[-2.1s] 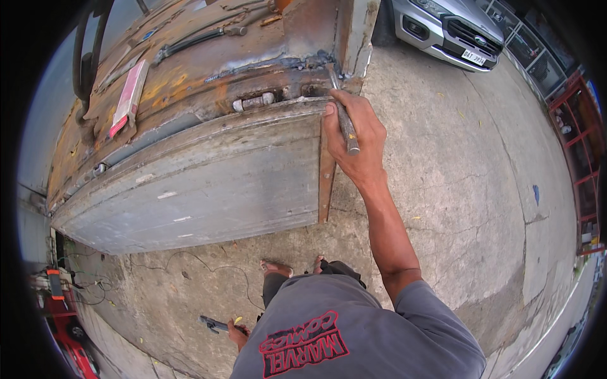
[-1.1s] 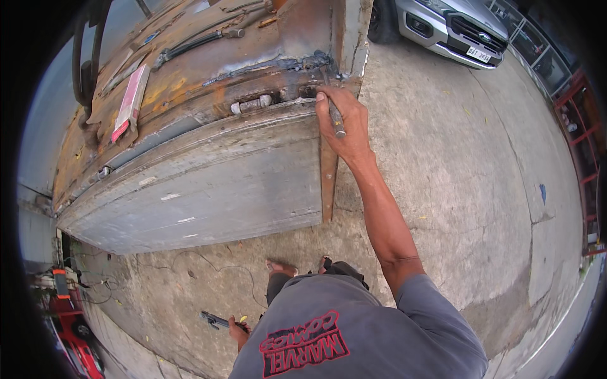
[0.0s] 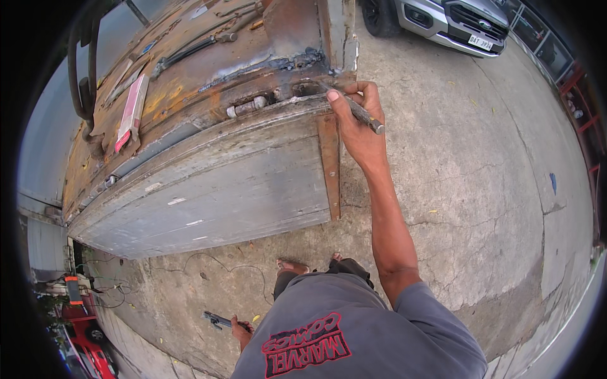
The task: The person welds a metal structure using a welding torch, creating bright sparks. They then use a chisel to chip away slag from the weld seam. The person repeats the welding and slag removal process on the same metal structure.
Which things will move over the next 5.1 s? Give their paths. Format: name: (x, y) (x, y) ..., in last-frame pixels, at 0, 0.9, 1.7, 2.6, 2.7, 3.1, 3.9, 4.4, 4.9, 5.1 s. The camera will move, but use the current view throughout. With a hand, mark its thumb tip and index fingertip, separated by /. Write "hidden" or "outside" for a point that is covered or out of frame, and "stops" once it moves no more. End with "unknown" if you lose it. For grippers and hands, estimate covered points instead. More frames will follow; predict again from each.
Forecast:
steel chisel: (355, 107) (346, 97) (327, 100) (314, 122) (322, 120) (328, 113) (302, 107) (316, 112) (323, 108) (335, 106)
black welding electrode holder: (223, 321) (215, 305) (202, 298) (190, 295) (190, 295) (191, 299) (194, 294) (200, 303) (207, 307) (209, 308)
left hand: (229, 314)/(238, 322) (223, 301)/(230, 310) (210, 295)/(216, 305) (197, 291)/(204, 301) (197, 291)/(204, 300) (198, 295)/(205, 304) (200, 291)/(207, 301) (207, 297)/(215, 306) (216, 302)/(223, 311) (218, 303)/(225, 312)
right hand: (335, 91)/(338, 91) (338, 87)/(341, 94) (325, 89)/(326, 98) (309, 100)/(312, 106) (314, 94)/(316, 100) (315, 89)/(318, 94) (303, 91)/(304, 93) (306, 91)/(306, 89) (312, 92)/(313, 88) (320, 92)/(323, 92)

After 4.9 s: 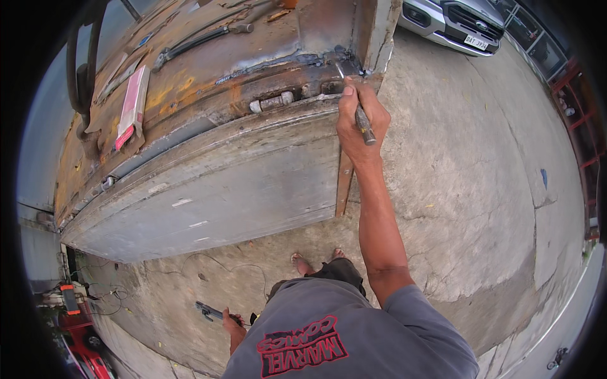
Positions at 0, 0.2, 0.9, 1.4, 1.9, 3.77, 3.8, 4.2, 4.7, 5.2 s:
steel chisel: (357, 108) (366, 107) (369, 92) (369, 87) (373, 87) (377, 93) (375, 94) (377, 92) (387, 97) (377, 95)
black welding electrode holder: (214, 312) (216, 312) (224, 317) (230, 317) (233, 315) (233, 322) (232, 320) (232, 317) (230, 328) (238, 336)
left hand: (222, 306)/(230, 314) (225, 307)/(233, 315) (234, 310)/(242, 318) (240, 310)/(248, 317) (242, 309)/(251, 317) (241, 315)/(250, 322) (240, 314)/(249, 321) (240, 310)/(249, 317) (241, 322)/(248, 329) (248, 328)/(258, 336)
right hand: (348, 91)/(346, 88) (354, 92)/(354, 92) (354, 79)/(350, 79) (354, 81)/(350, 78) (357, 77)/(353, 77) (364, 79)/(358, 77) stops

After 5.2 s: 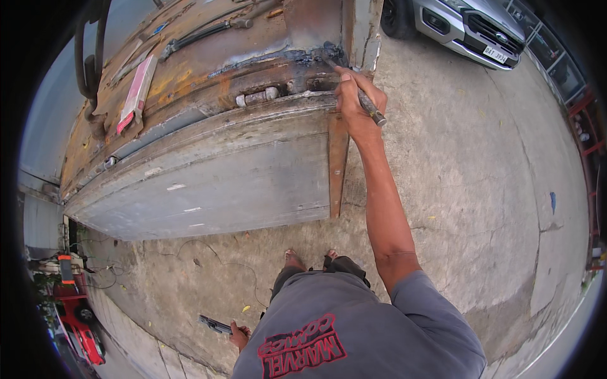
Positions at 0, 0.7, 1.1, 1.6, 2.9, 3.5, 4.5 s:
steel chisel: (359, 95) (359, 97) (360, 99) (371, 104) (358, 101) (354, 103) (352, 104)
black welding electrode holder: (219, 325) (208, 311) (212, 309) (212, 315) (213, 310) stops
left hand: (230, 319)/(239, 328) (219, 305)/(226, 313) (220, 306)/(228, 315) (221, 306)/(230, 315) (224, 304)/(233, 314) (224, 302)/(234, 311) (226, 301)/(236, 310)

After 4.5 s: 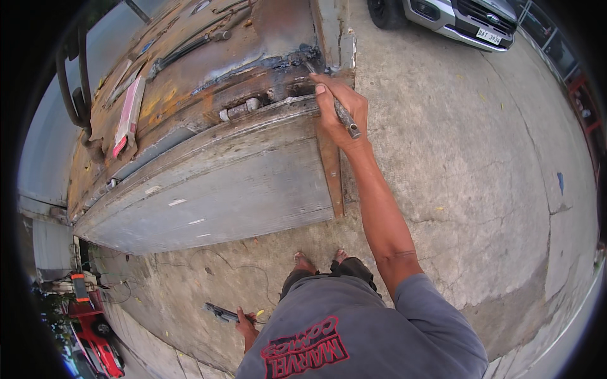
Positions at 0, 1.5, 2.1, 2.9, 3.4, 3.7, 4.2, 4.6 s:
steel chisel: (337, 104) (334, 119) (323, 112) (249, 137) (271, 123) (295, 116) (227, 202) (218, 220)
black welding electrode holder: (226, 313) (230, 309) (226, 303) (216, 280) (212, 285) (205, 277) (167, 251) (182, 205)
left hand: (236, 305)/(246, 313) (241, 303)/(250, 312) (238, 298)/(245, 306) (229, 282)/(234, 291) (226, 286)/(232, 296) (221, 278)/(226, 284) (204, 254)/(202, 235) (218, 227)/(218, 198)
right hand: (322, 84)/(315, 74) (315, 93)/(312, 82) (300, 89)/(298, 84) (233, 120)/(240, 109) (267, 116)/(268, 101) (275, 118)/(275, 103) (227, 212)/(223, 191) (233, 239)/(219, 224)

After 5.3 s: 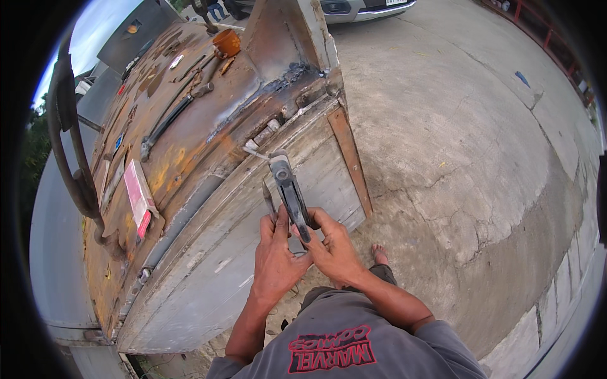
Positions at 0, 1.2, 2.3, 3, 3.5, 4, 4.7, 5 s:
steel chisel: (273, 214) (270, 173) (293, 170) stops
black welding electrode holder: (289, 194) (318, 110) stops
left hand: (309, 245)/(279, 202) (290, 166)/(286, 170) (306, 193)/(307, 150) stops
right hand: (298, 231)/(299, 219) (317, 133)/(328, 115) (315, 131)/(327, 115) (314, 131)/(328, 116) (314, 130)/(328, 115) (317, 134)/(330, 117) (313, 130)/(327, 115) (313, 130)/(327, 113)

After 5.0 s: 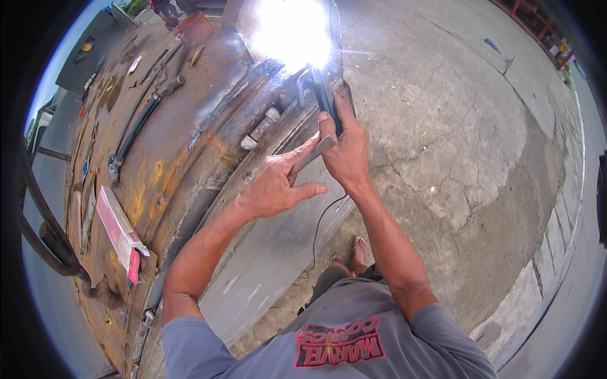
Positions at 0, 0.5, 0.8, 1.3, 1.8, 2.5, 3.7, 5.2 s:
black welding electrode holder: (322, 88) (322, 86) (322, 87) (325, 84) (324, 83) (322, 81) (324, 83) (357, 83)
left hand: (324, 193)/(315, 133) (326, 193)/(315, 140) (327, 193)/(316, 140) (325, 193)/(317, 135) (326, 193)/(317, 132) (328, 193)/(320, 128) (329, 192)/(326, 130) (332, 195)/(331, 136)
right hand: (323, 113)/(333, 93) (323, 112)/(332, 91) (325, 114)/(332, 92) (326, 112)/(334, 90) (324, 109)/(332, 91) (325, 107)/(334, 88) (328, 106)/(333, 88) (351, 118)/(369, 88)

